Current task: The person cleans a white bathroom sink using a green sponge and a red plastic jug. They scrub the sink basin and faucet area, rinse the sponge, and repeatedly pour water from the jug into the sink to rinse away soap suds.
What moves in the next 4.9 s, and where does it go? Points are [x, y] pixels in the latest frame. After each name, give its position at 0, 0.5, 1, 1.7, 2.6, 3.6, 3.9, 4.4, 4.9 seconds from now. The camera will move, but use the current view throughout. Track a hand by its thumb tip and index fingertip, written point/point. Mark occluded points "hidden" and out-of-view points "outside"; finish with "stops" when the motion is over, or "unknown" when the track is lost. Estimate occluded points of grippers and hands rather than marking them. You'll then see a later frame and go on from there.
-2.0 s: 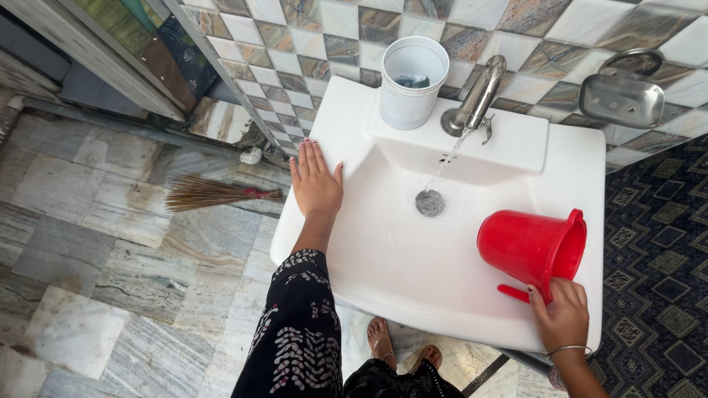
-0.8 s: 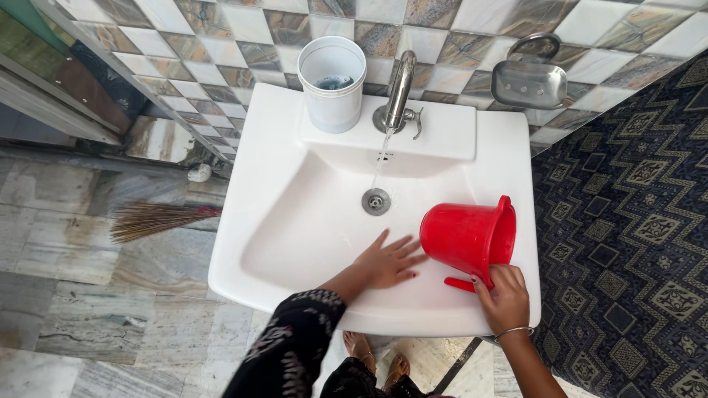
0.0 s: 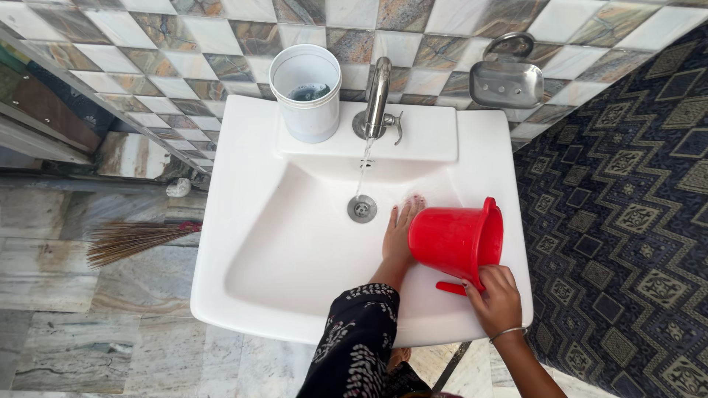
red plastic jug: [457, 240] [459, 240] [384, 201] [370, 199] stops
left hand: [426, 232]/[424, 201] [312, 253]/[316, 227] [332, 300]/[322, 276] [299, 305]/[298, 292] [299, 235]/[319, 232] [373, 97]/[394, 123] [390, 114]/[377, 106] [405, 110]/[392, 127] [405, 117]/[392, 129]
right hand: [464, 281]/[475, 277] [468, 286]/[477, 279] [392, 240]/[391, 231] [383, 212]/[383, 193] [372, 136]/[369, 138] [388, 50]/[389, 79] [366, 77]/[371, 85] [372, 70]/[380, 90] [374, 53]/[383, 83]

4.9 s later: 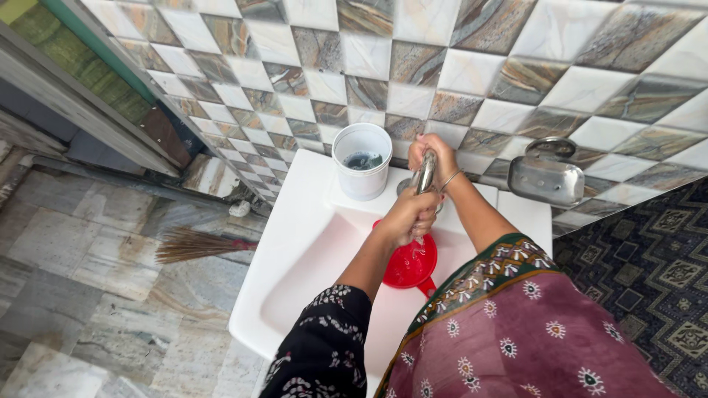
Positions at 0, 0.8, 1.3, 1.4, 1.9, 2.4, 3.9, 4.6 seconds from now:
left hand: [440, 193]/[427, 201] [447, 190]/[437, 198] [441, 198]/[435, 212] [437, 195]/[432, 203] [441, 196]/[440, 196] [435, 209]/[422, 209] [439, 214]/[435, 197] [461, 164]/[465, 177]
right hand: [421, 131]/[426, 157] [415, 153]/[425, 164] [420, 147]/[425, 174] [424, 142]/[422, 170] [414, 175]/[425, 182] [420, 142]/[424, 171] [406, 189]/[404, 174] [427, 179]/[443, 192]

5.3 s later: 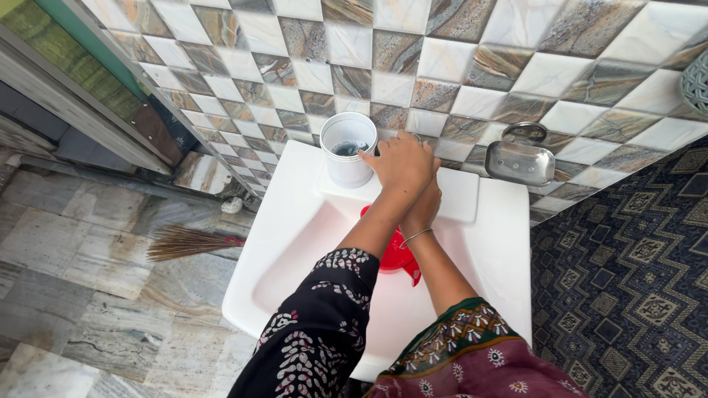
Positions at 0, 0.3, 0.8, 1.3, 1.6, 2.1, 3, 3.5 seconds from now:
left hand: [425, 148]/[406, 144] [430, 141]/[416, 124] [393, 205]/[386, 180] [394, 211]/[387, 181] [402, 203]/[385, 176] stops
right hand: [393, 172]/[414, 159] [402, 170]/[410, 185] [412, 210]/[409, 211] [403, 191]/[390, 183] [450, 179]/[438, 168] [423, 193]/[435, 168] [483, 194]/[510, 183] [475, 253]/[494, 227]

